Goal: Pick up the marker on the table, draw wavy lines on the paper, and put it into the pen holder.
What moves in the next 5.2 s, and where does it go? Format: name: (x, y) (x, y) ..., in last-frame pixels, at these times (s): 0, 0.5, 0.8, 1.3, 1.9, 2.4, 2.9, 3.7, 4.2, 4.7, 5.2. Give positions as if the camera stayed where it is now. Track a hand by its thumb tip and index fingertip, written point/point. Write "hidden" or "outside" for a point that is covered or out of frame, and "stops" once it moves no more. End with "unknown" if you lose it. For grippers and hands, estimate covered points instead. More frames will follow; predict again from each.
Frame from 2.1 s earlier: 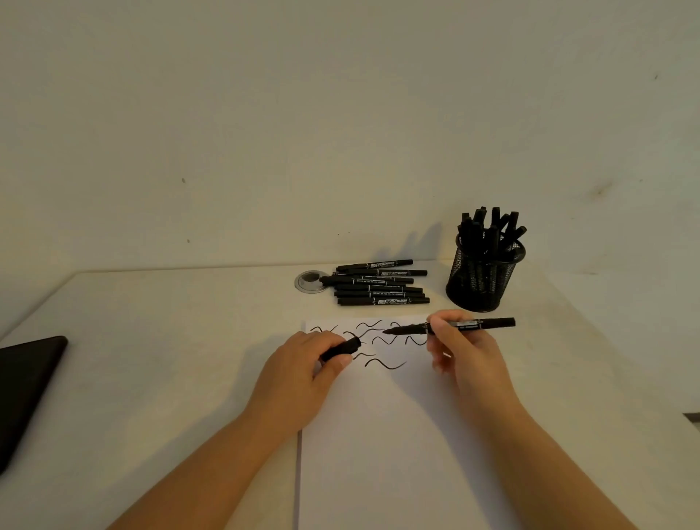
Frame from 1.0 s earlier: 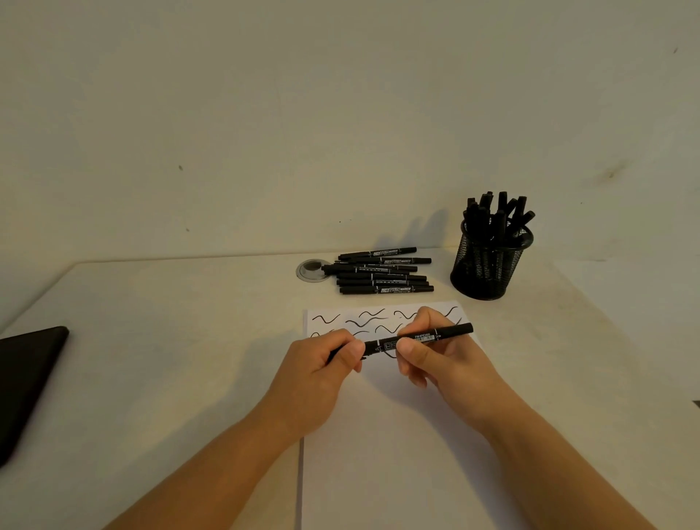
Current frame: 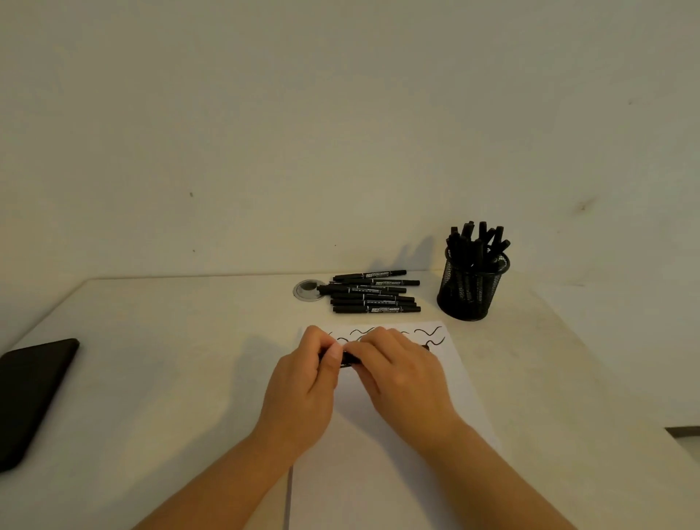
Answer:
black marker: (374, 354) (489, 233) (513, 220) (486, 255) hidden hidden hidden hidden hidden hidden hidden
black marker: hidden hidden hidden (384, 279) (456, 305) (556, 329) (467, 334) (478, 341) (457, 351) (429, 370) (416, 378)
black marker cap: (340, 358) (506, 211) (530, 199) (493, 245) hidden hidden hidden hidden hidden hidden hidden
black marker cap: hidden hidden hidden (359, 288) (413, 327) (318, 383) (347, 373) (341, 374) (352, 384) (356, 391) (367, 391)
left hand: (337, 343)/(340, 361) (348, 296)/(354, 292) (358, 302)/(357, 295) (355, 285)/(352, 285) (416, 329)/(426, 342) (324, 380)/(317, 393) (353, 370)/(353, 376) (351, 373)/(355, 381) (365, 390)/(369, 385) (371, 396)/(376, 394) (375, 389)/(378, 414)
right hand: (354, 362)/(351, 351) (481, 227)/(496, 186) (507, 218)/(527, 171) (492, 248)/(488, 231) (434, 300)/(416, 317) (538, 319)/(516, 332) (446, 332)/(443, 335) (461, 340)/(453, 348) (450, 342)/(443, 350) (428, 353)/(417, 369) (410, 381)/(416, 382)

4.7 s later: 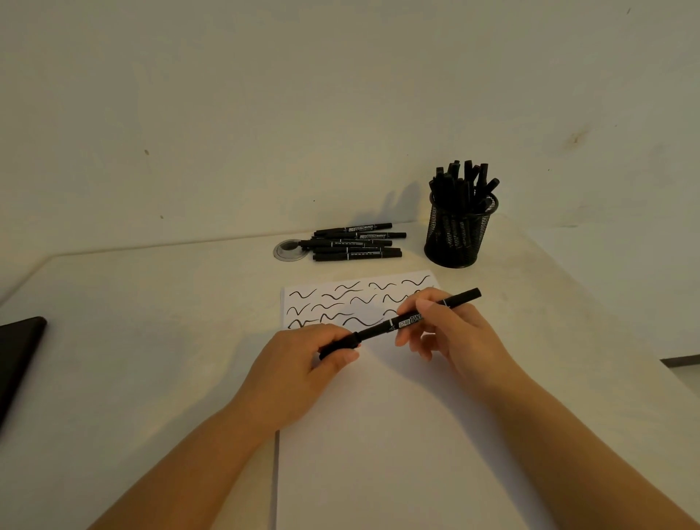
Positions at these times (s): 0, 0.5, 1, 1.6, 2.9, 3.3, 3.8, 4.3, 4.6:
black marker: (413, 317) (399, 326) (383, 307) (387, 286) (470, 200) hidden hidden hidden hidden
black marker: hidden hidden hidden hidden hidden (388, 222) (437, 254) (501, 270) (486, 274)
black marker cap: (339, 345) (348, 343) (345, 329) (356, 296) (482, 189) hidden hidden hidden hidden
black marker cap: hidden hidden hidden hidden hidden (366, 245) (396, 293) (379, 313) (373, 318)
left hand: (354, 349)/(360, 347) (357, 341)/(361, 365) (346, 325)/(349, 333) (367, 273)/(373, 291) (348, 252)/(343, 248) (368, 235)/(373, 238) (393, 297)/(407, 309) (377, 325)/(366, 320) (369, 315)/(367, 311)
right hand: (412, 300)/(399, 316) (393, 329)/(399, 329) (412, 294)/(420, 279) (391, 291)/(390, 283) (477, 199)/(475, 173) (445, 217)/(438, 217) (415, 253)/(398, 277) (479, 258)/(455, 275) (457, 273)/(451, 281)

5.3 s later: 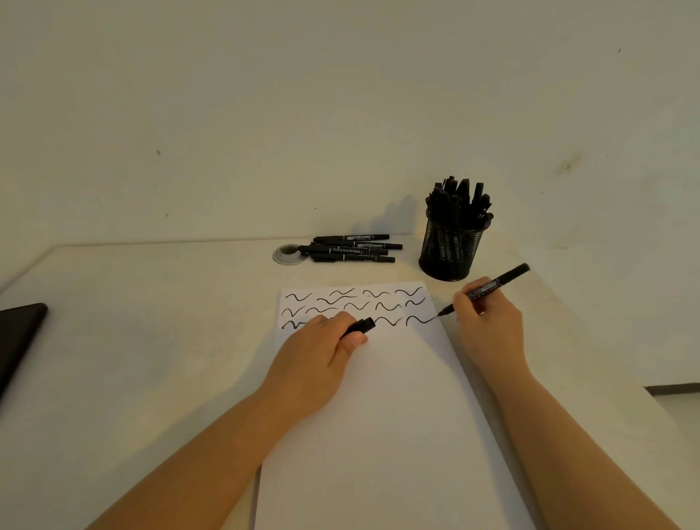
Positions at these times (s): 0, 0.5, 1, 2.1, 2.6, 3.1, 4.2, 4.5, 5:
black marker: (485, 290) (453, 305) (426, 315) (378, 318) (456, 216) (494, 187) hidden hidden hidden
black marker: hidden hidden hidden hidden hidden hidden (355, 235) (357, 263) (348, 313)
black marker cap: (360, 327) (360, 330) (356, 335) (336, 324) (430, 242) (515, 169) hidden hidden hidden
black marker cap: hidden hidden hidden hidden hidden hidden (330, 256) (318, 288) (304, 339)
left hand: (357, 328)/(357, 330) (360, 331)/(363, 329) (364, 335)/(368, 335) (346, 308)/(342, 336) (365, 246)/(365, 255) (340, 257)/(338, 247) (333, 251)/(335, 252) (329, 284)/(338, 286) (309, 338)/(315, 363)
right hand: (460, 292)/(455, 298) (446, 291)/(425, 303) (422, 305)/(423, 314) (397, 312)/(398, 305) (444, 221)/(440, 207) (487, 189)/(498, 173) (426, 215)/(411, 209) (364, 241)/(346, 252) (342, 291)/(326, 321)

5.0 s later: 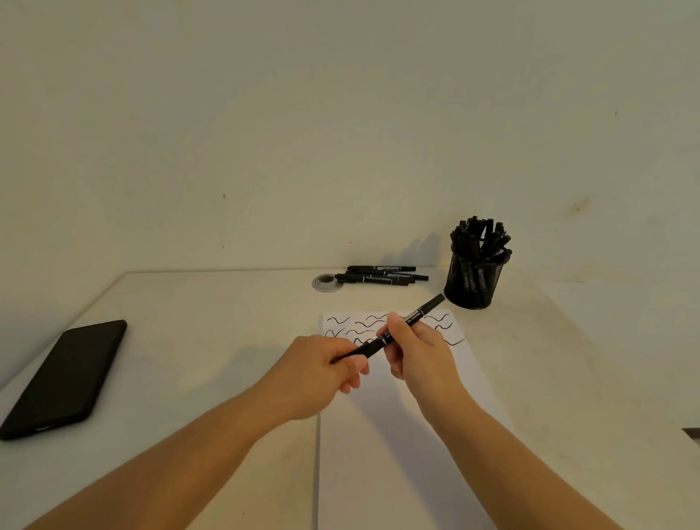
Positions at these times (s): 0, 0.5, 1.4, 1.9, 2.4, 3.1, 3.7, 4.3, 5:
black marker: (394, 331) (408, 323) (386, 336) (394, 332) (369, 343) (365, 367) (342, 340) (473, 261) (493, 244)
black marker cap: (358, 353) (337, 381) (332, 382) (319, 369) (311, 370) (323, 375) (303, 336) (485, 232) (505, 229)
left hand: (360, 352)/(368, 373) (331, 376)/(342, 374) (328, 383)/(336, 383) (320, 372)/(328, 383) (319, 369)/(329, 380) (318, 360)/(323, 390) (303, 324)/(301, 343) (378, 270)/(372, 271) (364, 280)/(359, 275)
right hand: (388, 313)/(374, 338) (396, 313)/(384, 322) (368, 339)/(364, 342) (381, 331)/(379, 336) (354, 349)/(353, 350) (362, 354)/(348, 375) (368, 334)/(368, 344) (468, 251)/(477, 233) (498, 235)/(498, 221)

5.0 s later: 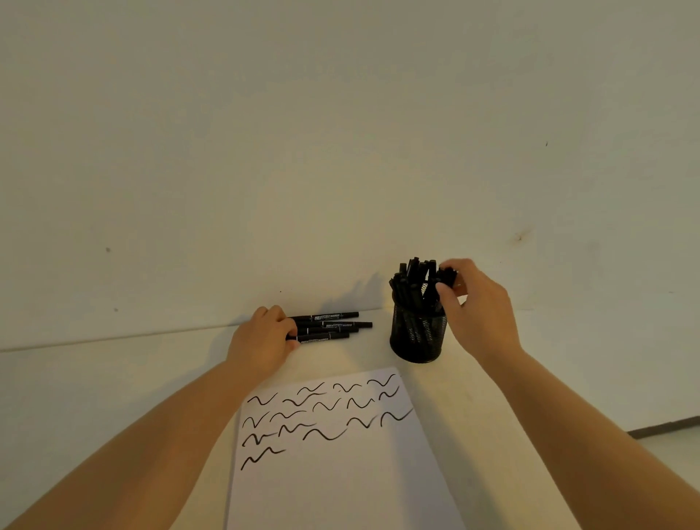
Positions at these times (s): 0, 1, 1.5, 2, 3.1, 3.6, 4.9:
black marker: hidden (336, 413) (411, 395) (353, 429) (346, 435) (321, 453) (288, 447)
black marker cap: hidden (297, 443) (209, 496) (234, 443) (251, 466) (244, 482) (237, 453)
left hand: (298, 335)/(293, 329) (292, 448)/(306, 456) (225, 497)/(222, 508) (246, 446)/(250, 458) (260, 470)/(266, 458) (264, 482)/(271, 483) (242, 440)/(238, 463)
right hand: (440, 283)/(438, 267) (339, 396)/(317, 409) (394, 381)/(384, 405) (332, 430)/(329, 439) (341, 420)/(324, 441) (319, 443)/(309, 455) (315, 429)/(315, 441)

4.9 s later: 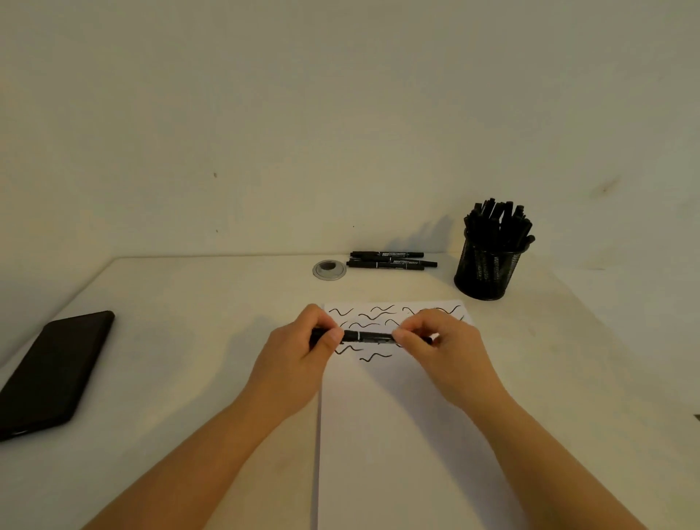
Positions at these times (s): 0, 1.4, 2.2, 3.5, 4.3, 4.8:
black marker: (374, 338) (534, 206) (509, 233) hidden hidden hidden
black marker: hidden hidden (393, 256) (502, 321) (461, 335) (486, 326)
black marker cap: (334, 335) (548, 185) (516, 228) hidden hidden hidden
black marker cap: hidden hidden (367, 264) (330, 338) (347, 337) (353, 345)
left hand: (336, 328)/(336, 341) (367, 263)/(364, 256) (369, 261)/(368, 254) (333, 338)/(341, 348) (348, 337)/(359, 344) (357, 347)/(361, 343)
right hand: (395, 329)/(396, 336) (524, 208)/(546, 161) (509, 232)/(506, 214) (477, 313)/(470, 324) (442, 340)/(438, 341) (464, 323)/(465, 326)

